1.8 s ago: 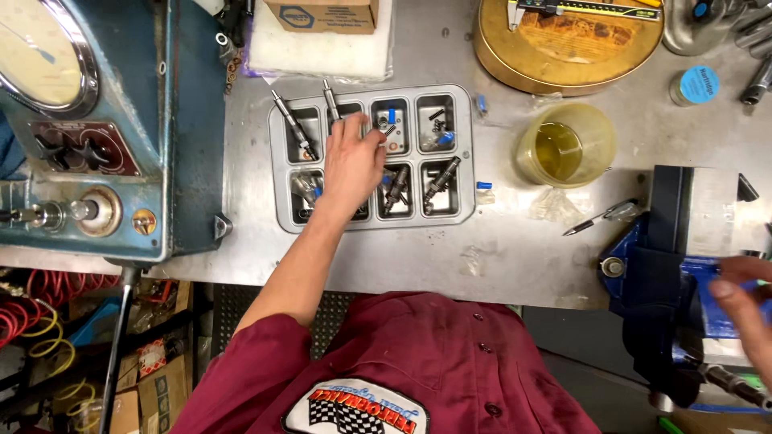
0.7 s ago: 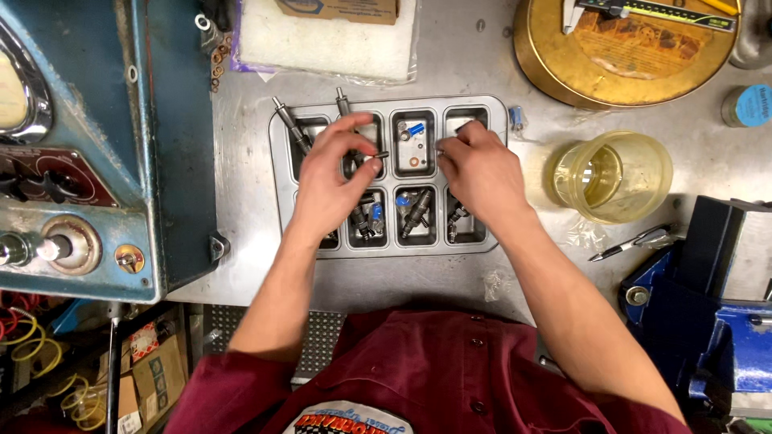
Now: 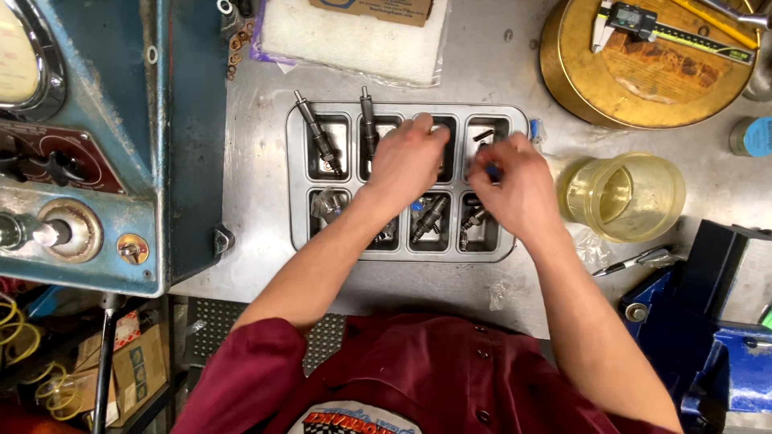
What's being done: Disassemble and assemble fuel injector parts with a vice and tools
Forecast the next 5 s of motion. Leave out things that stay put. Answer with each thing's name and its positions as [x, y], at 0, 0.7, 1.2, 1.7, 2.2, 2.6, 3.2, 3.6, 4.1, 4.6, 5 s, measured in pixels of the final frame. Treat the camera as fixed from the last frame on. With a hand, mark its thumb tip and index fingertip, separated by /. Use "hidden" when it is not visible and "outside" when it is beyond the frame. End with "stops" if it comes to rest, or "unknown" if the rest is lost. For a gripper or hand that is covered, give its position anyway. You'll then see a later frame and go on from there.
small dark coil spring: hidden hidden hidden hidden [384, 143] [411, 169] [457, 214] hidden hidden hidden hidden
left hand: [434, 149]/[438, 146] [444, 164]/[444, 158] [483, 231]/[483, 228] [463, 217]/[467, 220] [385, 156]/[394, 130] [439, 178]/[438, 172] [455, 209]/[467, 193] [387, 172]/[405, 167] [416, 161]/[423, 145] [411, 150]/[421, 139] [484, 216]/[505, 207]
right hand: [471, 173]/[475, 166] [500, 246]/[501, 242] [489, 233]/[493, 228] [476, 231]/[474, 224] [500, 236]/[508, 232] [497, 236]/[506, 232] [512, 244]/[518, 242] [530, 290]/[527, 294] [510, 280]/[512, 283] [516, 282]/[518, 285] [599, 375]/[595, 375]

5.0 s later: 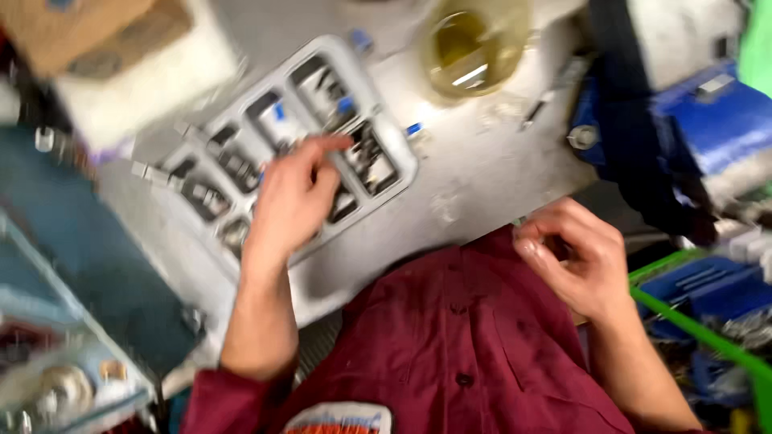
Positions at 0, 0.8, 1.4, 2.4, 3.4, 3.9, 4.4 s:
left hand: [327, 174]/[349, 151] [614, 211]/[623, 200] [635, 218]/[652, 196] outside [629, 217]/[628, 190] [449, 230]/[458, 209] [271, 162]/[270, 156]
right hand: [521, 245]/[523, 246] outside outside outside outside [753, 257]/[764, 237] [506, 269]/[498, 257]

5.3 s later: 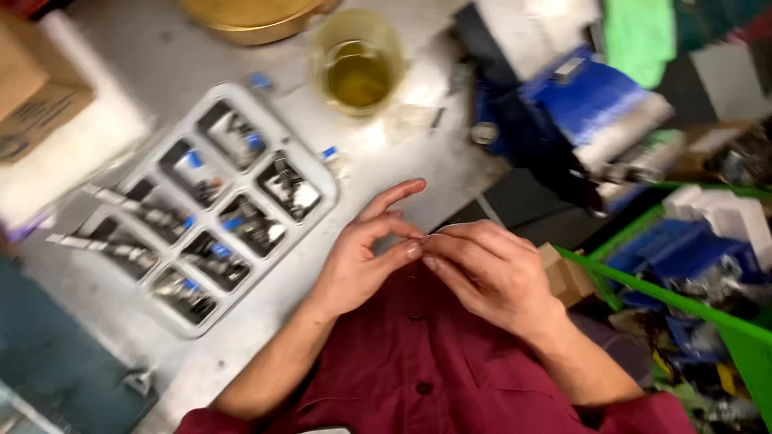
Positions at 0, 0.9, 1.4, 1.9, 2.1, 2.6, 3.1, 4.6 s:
dark cylindrical injector nozzle nut: [201, 192] [201, 192] [201, 192] [201, 192] [199, 190] [172, 170] hidden [207, 152]
left hand: [426, 251]/[427, 240] [562, 203]/[566, 206] [552, 206]/[556, 208] [270, 222]/[268, 213] [202, 195]/[184, 195] [164, 172]/[156, 176] [184, 178]/[180, 167] [497, 230]/[485, 214]
right hand: [432, 254]/[425, 243] [638, 183]/[644, 175] [653, 191]/[650, 185] unknown

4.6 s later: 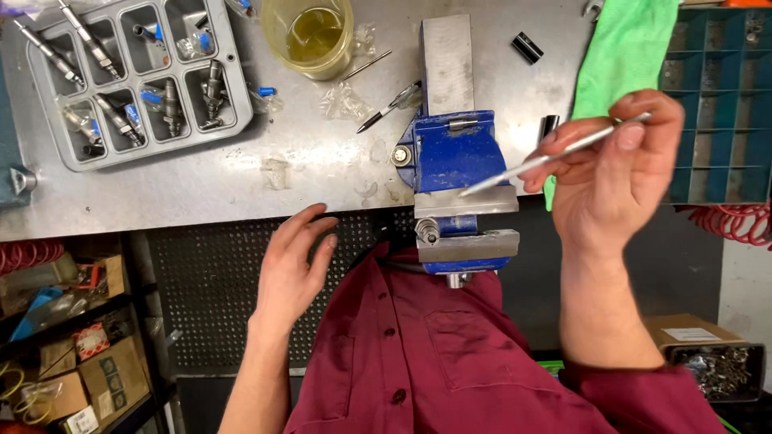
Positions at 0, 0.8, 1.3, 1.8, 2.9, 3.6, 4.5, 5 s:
slim silver pen-shaped pick tool: [557, 154] [626, 148] [593, 204] [529, 209] [709, 252] [704, 240] [680, 238] [714, 160]
left hand: [331, 239]/[334, 221] [361, 300]/[369, 297] [349, 286]/[355, 283] [424, 256]/[420, 231] [427, 131]/[431, 121] [427, 106]/[435, 95] [386, 222]/[394, 211] [386, 248]/[394, 238]
right hand: [636, 126]/[628, 114] [670, 147]/[689, 116] [618, 199]/[614, 186] [515, 218]/[508, 207] [763, 251]/[759, 234] [753, 242]/[748, 224] [701, 234]/[725, 219] [709, 152]/[718, 141]

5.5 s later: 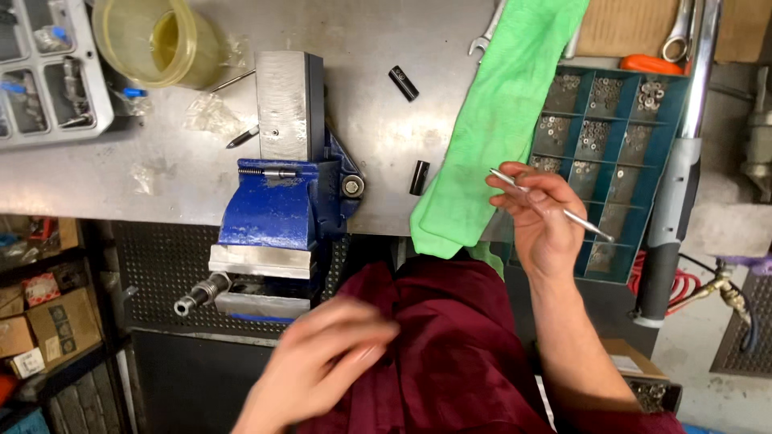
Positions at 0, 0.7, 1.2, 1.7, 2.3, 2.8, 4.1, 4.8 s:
green cloth: [497, 121] [489, 111] [486, 121] [481, 110] [472, 114] stops
slim silver pen-shaped pick tool: [551, 205] [489, 148] [624, 117] outside [740, 302] [722, 309] [725, 306] [638, 271]
left hand: [375, 341]/[390, 326] [446, 237]/[456, 228] [463, 246]/[464, 225] [488, 191]/[502, 163] [518, 197]/[529, 178] [534, 198]/[533, 175] [546, 177]/[537, 176] [591, 195]/[586, 199]
right hand: [532, 192]/[521, 182] [493, 119]/[485, 89] [557, 75]/[549, 58] outside/[745, 207] [710, 263]/[697, 250] [685, 271]/[673, 257] [666, 263]/[667, 258] [599, 215]/[614, 201]

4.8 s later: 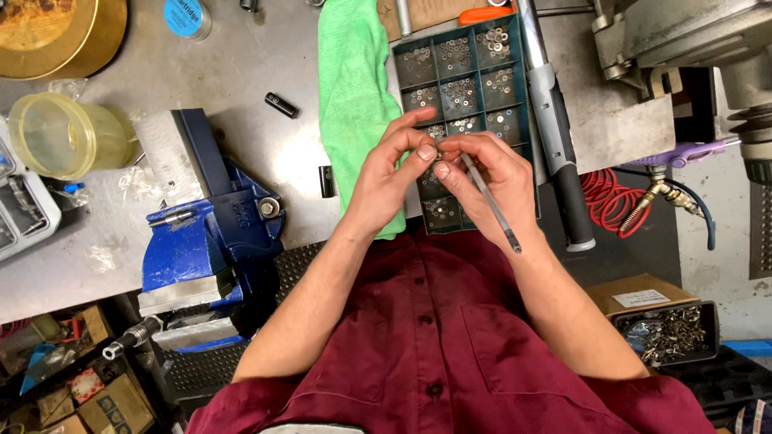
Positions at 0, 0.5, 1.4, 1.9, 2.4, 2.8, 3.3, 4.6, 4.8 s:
slim silver pen-shaped pick tool: [490, 201] [493, 196] [492, 177] [515, 194] [482, 228] [484, 226] [483, 228] [489, 209] hidden
left hand: [431, 148]/[435, 152] [432, 157]/[430, 152] [433, 164]/[433, 142] [436, 121]/[439, 110] [456, 83]/[457, 84] [460, 81]/[457, 84] [455, 89]/[454, 93] [453, 98]/[450, 99] [398, 133]/[403, 132]
right hand: [441, 163]/[446, 146] [450, 146]/[448, 143] [445, 153]/[443, 148] [464, 163]/[467, 155] [447, 198]/[445, 194] [451, 197]/[448, 191] [451, 198]/[448, 192] [450, 172]/[451, 166] [421, 149]/[410, 141]

